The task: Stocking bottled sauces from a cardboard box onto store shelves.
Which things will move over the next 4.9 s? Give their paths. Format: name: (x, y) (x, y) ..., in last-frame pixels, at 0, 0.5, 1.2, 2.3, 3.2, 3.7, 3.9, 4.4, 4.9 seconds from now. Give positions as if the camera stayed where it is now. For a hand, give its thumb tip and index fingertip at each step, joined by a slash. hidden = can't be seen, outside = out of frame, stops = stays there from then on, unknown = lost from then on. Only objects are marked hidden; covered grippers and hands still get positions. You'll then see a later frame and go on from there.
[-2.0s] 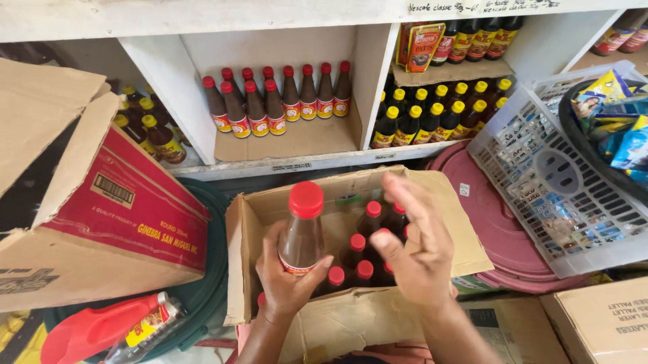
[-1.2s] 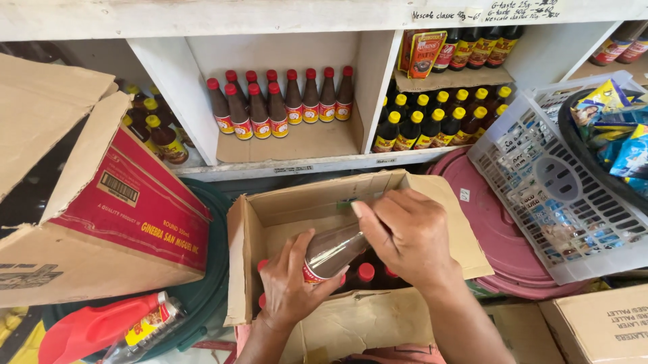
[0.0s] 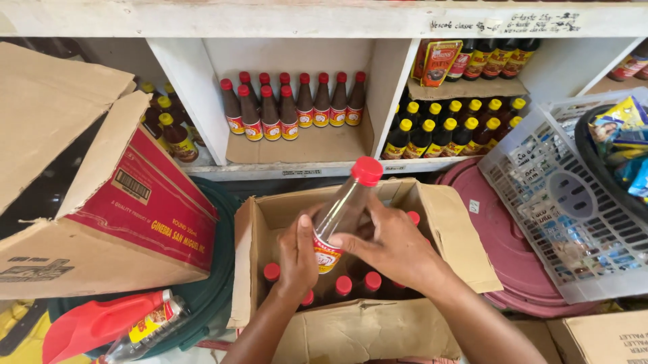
red-capped fish sauce bottle: (340, 217) (354, 140) (330, 89) (314, 99) (309, 111) stops
red-capped fish sauce bottle: (381, 228) (381, 228) (381, 228) (381, 228) (381, 228) (381, 228) (381, 228) (384, 232) (370, 210)
left hand: (304, 217)/(324, 207) (317, 162)/(327, 157) (309, 127)/(314, 118) (308, 140)/(310, 135) (311, 145)/(311, 145) (303, 146)/(309, 142) (283, 179)/(293, 173) (290, 248)/(298, 238) (326, 252)/(311, 213)
right hand: (332, 238)/(350, 208) (340, 188)/(351, 163) (324, 122)/(335, 105) (314, 125)/(316, 114) (324, 133)/(328, 137) (351, 144)/(347, 136) (360, 179)/(357, 165) (376, 234)/(388, 218) (377, 198)/(388, 178)

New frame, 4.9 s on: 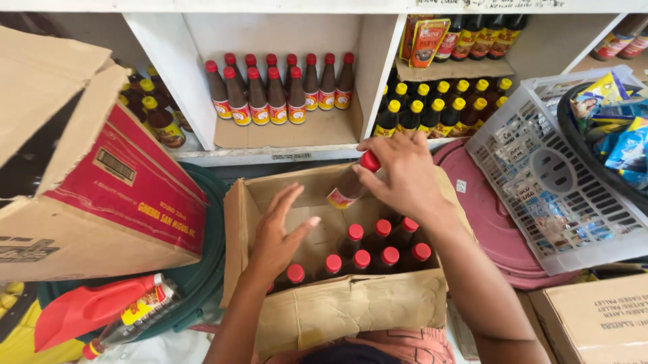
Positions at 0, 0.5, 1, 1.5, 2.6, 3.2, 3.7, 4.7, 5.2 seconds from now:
red-capped fish sauce bottle: (352, 183) (329, 222) (330, 224) (358, 257) (354, 221) (392, 204) (378, 222) (394, 260) (340, 111)
left hand: (315, 221)/(301, 188) (335, 260)/(336, 221) (343, 259)/(320, 213) unknown
right hand: (358, 172)/(367, 154) (341, 165)/(341, 132) (358, 223)/(353, 214) (348, 259)/(349, 249) (341, 215)/(341, 181) (408, 187)/(389, 175) (366, 219)/(371, 198) (372, 245)/(372, 237) (364, 139)/(365, 112)

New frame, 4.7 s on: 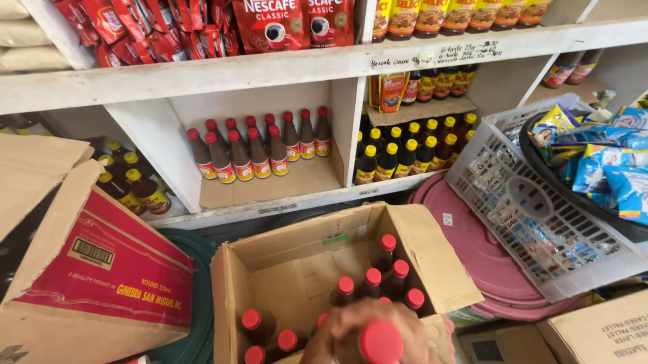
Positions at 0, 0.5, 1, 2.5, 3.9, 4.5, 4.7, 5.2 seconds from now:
red-capped fish sauce bottle: (373, 342) (307, 189) (307, 167) (296, 155) stops
red-capped fish sauce bottle: (384, 254) (384, 254) (384, 254) (384, 254) (384, 254) (383, 259) (381, 257) (354, 236)
right hand: (350, 326)/(350, 316) (330, 215)/(329, 188) (311, 185)/(316, 162) (291, 157)/(301, 151) (321, 192)/(320, 179) (373, 249)/(383, 240) (375, 253)/(384, 241) (358, 228)/(366, 213)

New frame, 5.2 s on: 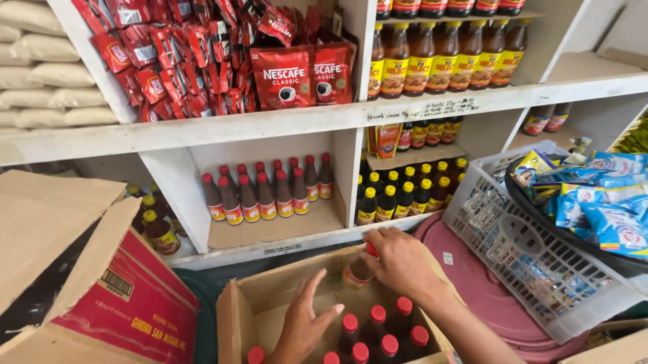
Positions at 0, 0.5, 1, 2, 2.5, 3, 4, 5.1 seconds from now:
red-capped fish sauce bottle: (361, 267) (342, 292) (352, 304) (346, 297) (357, 334) (345, 352) outside (319, 247)
left hand: (339, 308)/(322, 271) (360, 331)/(338, 283) (354, 341)/(347, 295) (315, 316)/(338, 292) (334, 303)/(333, 261) (354, 332)/(339, 310) (386, 351)/(396, 348) (324, 277)/(335, 266)
right hand: (367, 257)/(374, 243) (332, 261)/(338, 241) (341, 286)/(345, 245) (326, 331)/(356, 269) (348, 329)/(350, 302) (333, 362)/(334, 318) outside (341, 363)/(335, 344)

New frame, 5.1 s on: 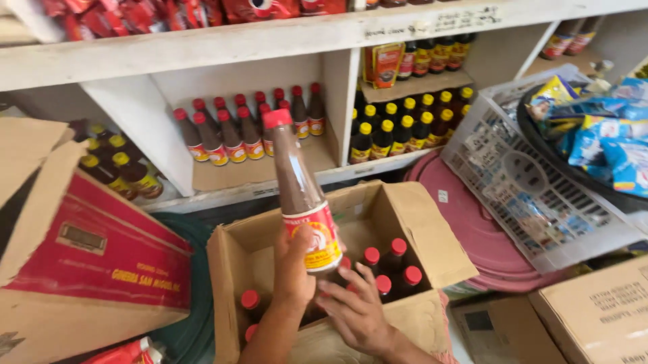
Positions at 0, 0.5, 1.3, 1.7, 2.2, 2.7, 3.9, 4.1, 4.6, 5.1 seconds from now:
red-capped fish sauce bottle: (301, 194) (317, 206) (328, 220) (344, 216) (335, 183) (310, 116) (304, 123) (304, 123) (302, 127) (295, 125)
left hand: (304, 231)/(318, 216) (321, 239)/(335, 228) (337, 263)/(314, 211) (335, 258)/(322, 222) (328, 228)/(319, 195) (314, 153)/(306, 129) (296, 146)/(299, 146) (296, 145)/(300, 147) (296, 148)/(298, 150) (288, 141)/(292, 148)
right hand: (327, 309)/(320, 294) (350, 277)/(350, 269) (330, 248)/(324, 209) (344, 225)/(338, 200) (328, 211)/(330, 182) (299, 124)/(317, 115) (299, 124)/(303, 112) (297, 124)/(303, 113) (304, 139)/(309, 135) (300, 147)/(303, 146)

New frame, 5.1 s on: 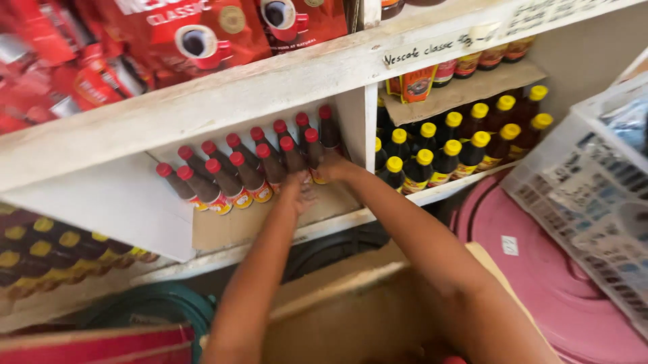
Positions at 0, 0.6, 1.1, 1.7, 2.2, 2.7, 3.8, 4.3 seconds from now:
red-capped fish sauce bottle: outside outside outside outside outside outside (302, 357) outside
left hand: (305, 171)/(310, 177) (262, 334)/(277, 314) outside outside outside outside outside outside
right hand: (320, 176)/(323, 172) (400, 309)/(396, 277) outside outside outside outside outside outside

